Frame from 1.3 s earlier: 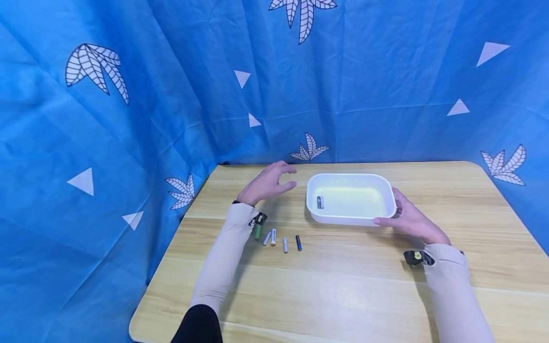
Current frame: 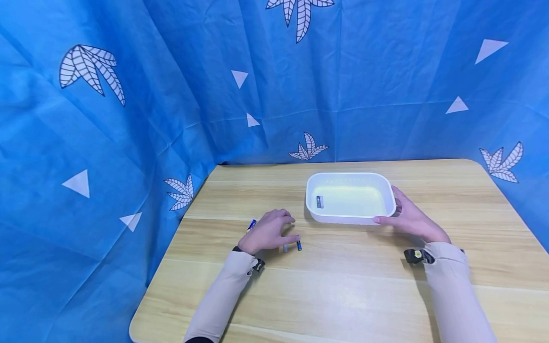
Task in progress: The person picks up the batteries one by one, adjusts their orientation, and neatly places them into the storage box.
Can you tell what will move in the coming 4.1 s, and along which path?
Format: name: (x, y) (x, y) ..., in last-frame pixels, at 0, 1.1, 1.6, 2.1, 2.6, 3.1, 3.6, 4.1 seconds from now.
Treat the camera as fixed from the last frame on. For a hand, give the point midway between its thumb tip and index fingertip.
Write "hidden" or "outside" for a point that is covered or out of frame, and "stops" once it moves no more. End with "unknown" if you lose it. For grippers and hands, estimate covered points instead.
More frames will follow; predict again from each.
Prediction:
black and blue battery: (298, 245) (298, 241) (296, 239) (297, 224) (303, 208) (310, 198) (317, 191) (320, 192)
left hand: (294, 231) (296, 245) (295, 243) (295, 228) (301, 211) (308, 200) (315, 195) (319, 196)

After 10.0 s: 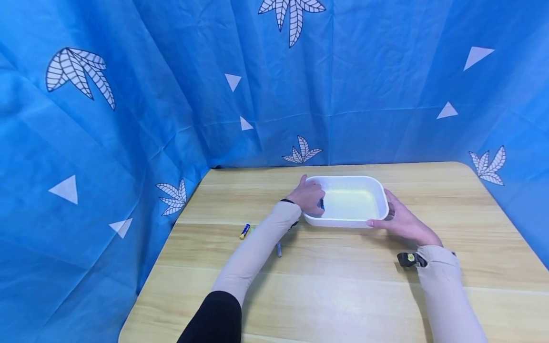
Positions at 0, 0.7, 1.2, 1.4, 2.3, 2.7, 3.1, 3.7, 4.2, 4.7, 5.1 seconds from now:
left hand: (318, 208) (314, 208) (314, 207) (314, 208) (315, 198) (297, 187) (278, 198) (273, 226) (276, 251) stops

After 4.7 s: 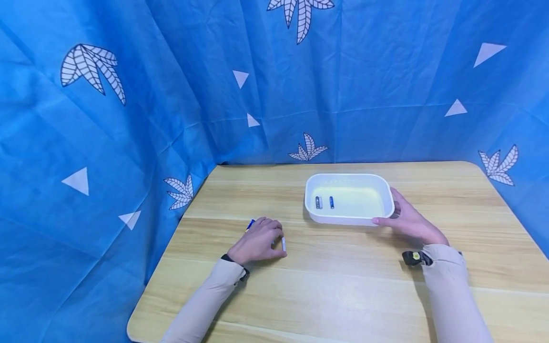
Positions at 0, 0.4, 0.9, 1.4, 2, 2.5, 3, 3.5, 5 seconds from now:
small white battery: (283, 244) (283, 244) (286, 237) (298, 209) (314, 192) (319, 191) (321, 193) (323, 195) (326, 199)
left hand: (280, 249) (280, 249) (282, 242) (295, 213) (312, 195) (317, 194) (320, 196) (323, 198) (321, 203)

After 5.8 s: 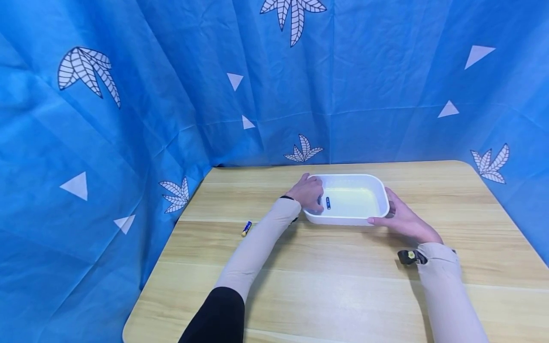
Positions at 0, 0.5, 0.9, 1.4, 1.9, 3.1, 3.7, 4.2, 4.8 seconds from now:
larger white battery: (268, 239) (268, 239) (268, 239) (268, 239) (268, 239) (268, 239) (268, 239) (274, 238) (284, 238)
left hand: (317, 206) (317, 207) (317, 206) (313, 187) (288, 185) (257, 225) (259, 242) (259, 243) (261, 235)

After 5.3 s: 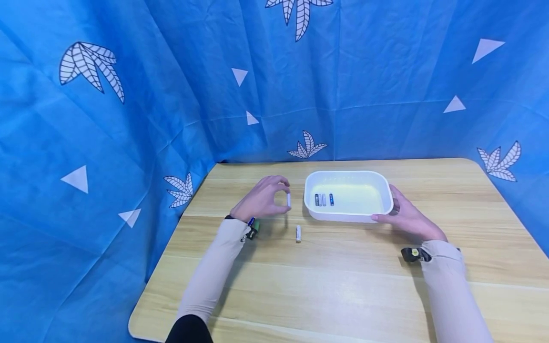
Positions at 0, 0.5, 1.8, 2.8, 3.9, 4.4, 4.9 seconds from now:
small white battery: (289, 200) (307, 184) (327, 193) (328, 197) stops
larger white battery: (298, 233) (310, 233) (343, 232) (373, 232) (401, 233) stops
left hand: (286, 203) (308, 187) (326, 198) (325, 202) (327, 203) (328, 196) (371, 216)

